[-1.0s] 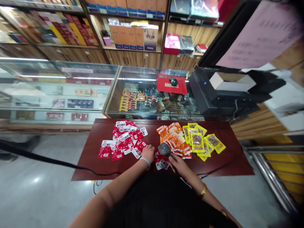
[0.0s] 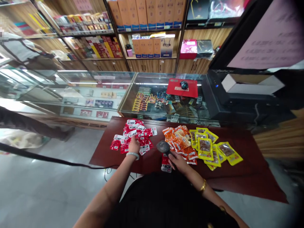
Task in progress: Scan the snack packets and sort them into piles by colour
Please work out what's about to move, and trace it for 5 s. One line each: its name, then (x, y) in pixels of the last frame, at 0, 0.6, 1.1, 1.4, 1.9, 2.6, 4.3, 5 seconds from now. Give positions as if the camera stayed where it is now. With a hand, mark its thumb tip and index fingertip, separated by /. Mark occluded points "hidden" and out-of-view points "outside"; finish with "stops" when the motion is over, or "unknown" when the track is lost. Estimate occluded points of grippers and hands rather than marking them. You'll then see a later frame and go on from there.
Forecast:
handheld barcode scanner: (164, 148) (174, 151) (165, 148) (155, 147) (173, 148) (176, 148) (163, 141) (178, 143)
red snack packet: (166, 164) (168, 165) (155, 150) (149, 146) hidden hidden hidden hidden
orange snack packet: hidden hidden hidden hidden hidden (169, 132) hidden (151, 125)
left hand: (139, 142)/(138, 136) (167, 159)/(165, 153) (151, 146)/(152, 143) (148, 143)/(148, 141) (162, 137)/(162, 131) (162, 134)/(159, 126) unknown
right hand: (169, 155)/(168, 157) (178, 158)/(175, 158) (170, 153)/(167, 155) (161, 152)/(159, 155) (176, 154)/(173, 157) (179, 154)/(176, 156) (166, 146)/(165, 147) (180, 148)/(178, 152)

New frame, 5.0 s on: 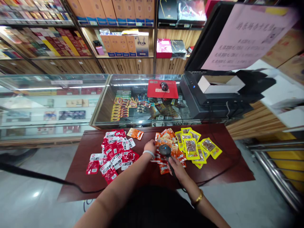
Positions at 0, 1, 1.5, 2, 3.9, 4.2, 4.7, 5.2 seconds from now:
handheld barcode scanner: (165, 152) (161, 150) (167, 151) (150, 153) (151, 161) (151, 162) (172, 160) (164, 158)
orange snack packet: (157, 149) (137, 143) stops
orange snack packet: hidden hidden hidden hidden hidden hidden (161, 146) (155, 151)
left hand: (157, 146)/(155, 145) (148, 149)/(144, 147) (156, 151)/(152, 147) unknown
right hand: (169, 158)/(167, 161) (164, 154)/(164, 159) (170, 157)/(170, 163) (155, 159)/(153, 161) (156, 168)/(155, 169) (156, 169)/(155, 170) (176, 168)/(174, 170) (169, 165)/(166, 165)

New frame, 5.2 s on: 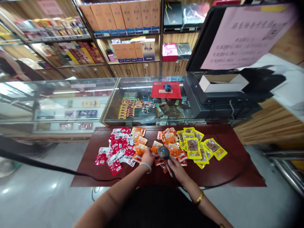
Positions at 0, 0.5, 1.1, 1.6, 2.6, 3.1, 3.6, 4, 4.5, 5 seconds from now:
handheld barcode scanner: (164, 154) (159, 153) (167, 155) (164, 155) (174, 153) (174, 157) (168, 156) (160, 158) (143, 165) (157, 165)
orange snack packet: (156, 148) (139, 152) hidden hidden hidden hidden hidden hidden hidden hidden
orange snack packet: hidden (157, 159) (155, 153) (154, 155) hidden hidden hidden hidden hidden hidden
orange snack packet: hidden hidden hidden hidden (165, 161) (161, 161) (147, 151) (143, 158) (147, 155) (150, 156)
left hand: (156, 155)/(152, 150) (140, 159)/(134, 154) (157, 161)/(152, 146) (155, 156)/(153, 147) (166, 163)/(160, 153) (157, 158)/(156, 156) (143, 154)/(144, 152) (137, 162)/(138, 161) (136, 158)/(136, 157) (143, 155)/(144, 152)
right hand: (168, 160)/(166, 160) (163, 159)/(162, 161) (170, 161)/(168, 162) (168, 162)/(166, 163) (178, 159)/(178, 163) (177, 163)/(177, 166) (172, 163)/(171, 165) (165, 166)/(165, 168) (149, 169)/(149, 171) (163, 171)/(161, 172)

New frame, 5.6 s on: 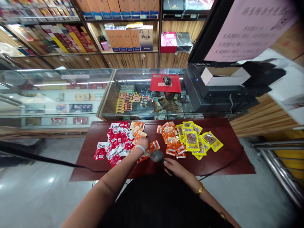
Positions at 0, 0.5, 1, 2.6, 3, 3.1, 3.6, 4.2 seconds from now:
handheld barcode scanner: (158, 156) (171, 154) (181, 155) (181, 151) (182, 148) (179, 147) (162, 146) (176, 146)
orange snack packet: hidden hidden hidden hidden (174, 133) (173, 136) (146, 141) (139, 137)
left hand: (149, 145)/(149, 144) (153, 142)/(150, 140) (168, 150)/(165, 147) unknown
right hand: (164, 162)/(160, 162) (178, 160)/(174, 162) (187, 162)/(182, 163) (187, 157)/(181, 158) (187, 154)/(182, 155) (184, 153)/(180, 155) (168, 151)/(164, 151) (181, 152)/(176, 153)

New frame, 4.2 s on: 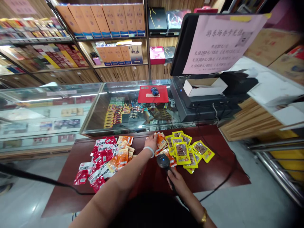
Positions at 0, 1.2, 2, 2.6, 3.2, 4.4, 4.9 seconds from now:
handheld barcode scanner: (164, 163) (149, 164) (158, 165) (148, 164) (164, 165) (147, 163) (141, 162)
orange snack packet: (154, 139) (139, 158) (121, 154) hidden hidden hidden hidden
orange snack packet: hidden (151, 153) (150, 153) (121, 153) stops
orange snack packet: hidden hidden hidden (152, 154) (154, 152) hidden (140, 148)
left hand: (158, 145)/(158, 135) (138, 164)/(133, 163) (147, 161)/(144, 155) (124, 158)/(117, 154) (157, 153)/(150, 145) unknown
right hand: (168, 171)/(165, 170) (153, 171)/(151, 170) (162, 172)/(160, 172) (152, 172)/(150, 171) (168, 174)/(166, 175) (151, 171)/(150, 169) (145, 169)/(144, 166)

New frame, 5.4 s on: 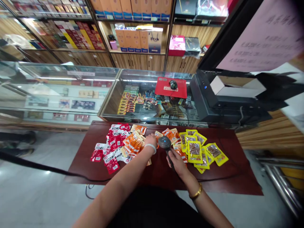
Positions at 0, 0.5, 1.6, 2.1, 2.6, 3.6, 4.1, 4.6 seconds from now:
handheld barcode scanner: (165, 144) (160, 147) (182, 160) (171, 160) (158, 161) (184, 165) (180, 163) (174, 154)
orange snack packet: (159, 137) (154, 143) (131, 142) hidden hidden hidden hidden hidden
orange snack packet: (169, 135) (169, 135) (170, 139) (158, 156) (152, 151) (140, 140) hidden hidden
orange snack packet: (175, 134) (175, 134) (175, 134) (175, 134) (175, 134) (173, 134) (161, 142) (163, 145)
left hand: (156, 141)/(153, 137) (155, 150)/(154, 149) (167, 143)/(169, 134) (157, 159)/(155, 156) unknown
right hand: (169, 151)/(166, 152) (165, 154)/(162, 153) (186, 169)/(181, 169) (177, 167)/(173, 166) (165, 168)/(161, 165) (190, 174)/(183, 173) (187, 171)/(181, 171) (179, 162)/(175, 164)

